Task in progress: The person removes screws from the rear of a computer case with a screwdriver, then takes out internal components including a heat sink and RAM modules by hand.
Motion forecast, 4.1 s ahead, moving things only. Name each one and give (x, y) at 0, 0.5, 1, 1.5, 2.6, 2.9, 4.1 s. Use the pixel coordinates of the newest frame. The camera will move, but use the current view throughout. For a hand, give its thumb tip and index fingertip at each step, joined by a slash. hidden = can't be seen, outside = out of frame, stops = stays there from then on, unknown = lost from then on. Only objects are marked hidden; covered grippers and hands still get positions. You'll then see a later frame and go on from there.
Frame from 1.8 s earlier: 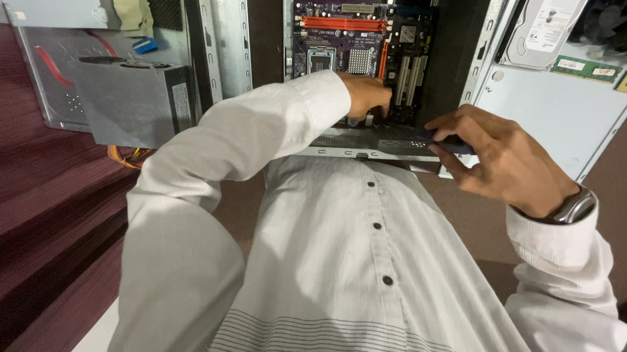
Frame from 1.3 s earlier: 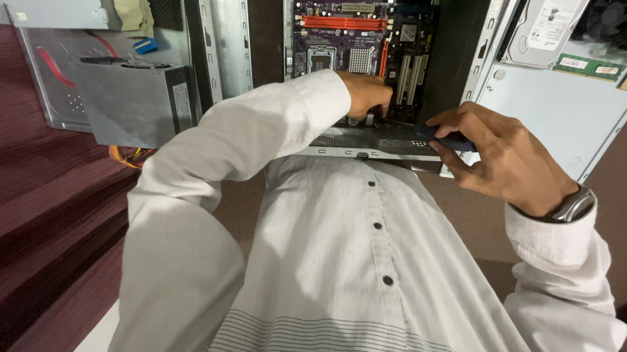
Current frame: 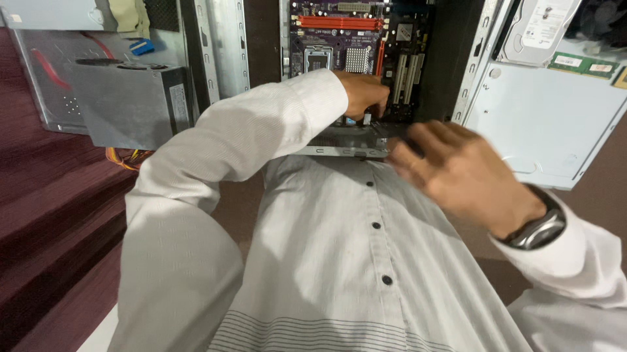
screwdriver with dark blue handle: (411, 144) (392, 123) (402, 115) (409, 124) (423, 146) (430, 154) (415, 121)
left hand: (355, 112)/(378, 115) (366, 108)/(384, 112) (413, 149)/(412, 149) (415, 142)/(412, 140) (410, 153)/(431, 145) (412, 155)/(429, 145) (411, 149)/(422, 144)
right hand: (394, 158)/(399, 148) (394, 130)/(417, 125) (402, 124)/(445, 140) (405, 143)/(407, 147) (437, 154)/(444, 127) (431, 177)/(447, 130) (452, 170)/(419, 125)

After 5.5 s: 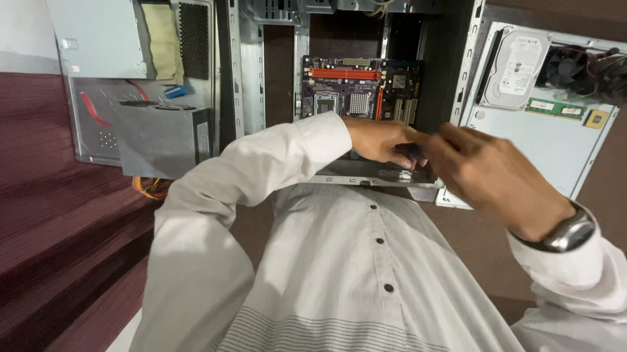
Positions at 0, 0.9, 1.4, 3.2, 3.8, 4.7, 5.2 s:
screwdriver with dark blue handle: (409, 152) (421, 156) (401, 152) hidden (541, 115) (479, 89) (485, 64)
small metal screw: hidden hidden hidden (406, 85) (402, 73) (411, 74) hidden
left hand: (415, 171)/(415, 165) (400, 163)/(407, 150) (376, 140)/(389, 147) (410, 84)/(431, 77) (400, 71)/(416, 76) (413, 73)/(407, 76) (375, 66)/(393, 67)
right hand: (436, 161)/(422, 144) (441, 158)/(445, 140) (430, 175)/(406, 155) unknown

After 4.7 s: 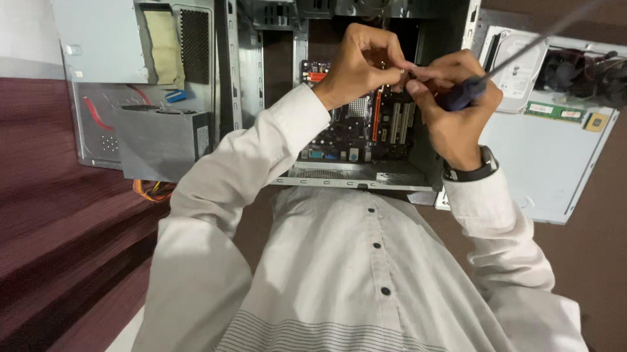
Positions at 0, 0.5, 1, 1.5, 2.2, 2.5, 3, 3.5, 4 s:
screwdriver with dark blue handle: (472, 88) (479, 63) (500, 99) (432, 130) (512, 110) (502, 95) (478, 60) (470, 61) (514, 152)
small metal screw: hidden hidden hidden hidden (405, 87) (419, 49) (442, 60) hidden hidden
left hand: (408, 72)/(402, 75) (372, 65)/(389, 66) (376, 111)/(378, 121) (353, 102)/(360, 106) (405, 96)/(410, 95) (422, 50)/(432, 37) (434, 62)/(441, 48) (444, 65)/(453, 45) (433, 68)/(431, 80)
right hand: (412, 75)/(416, 75) (436, 68)/(437, 73) (496, 114)/(516, 98) (433, 139)/(442, 126) (523, 117)/(543, 108) (596, 128)/(589, 116) (448, 62)/(461, 65) (449, 60)/(466, 73) (501, 148)/(506, 154)

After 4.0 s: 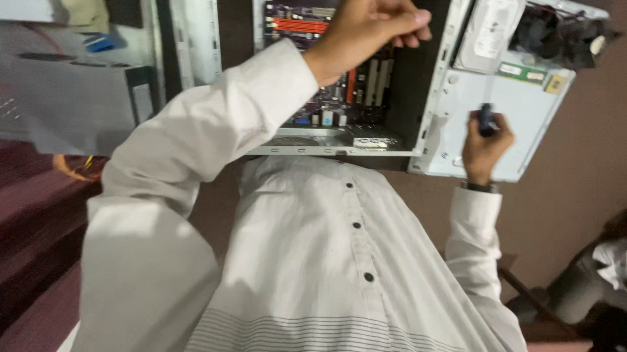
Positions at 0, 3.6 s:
screwdriver with dark blue handle: (486, 115) outside
left hand: (426, 18)/(422, 33) (207, 32)/(220, 33)
right hand: (474, 112)/(478, 118) outside

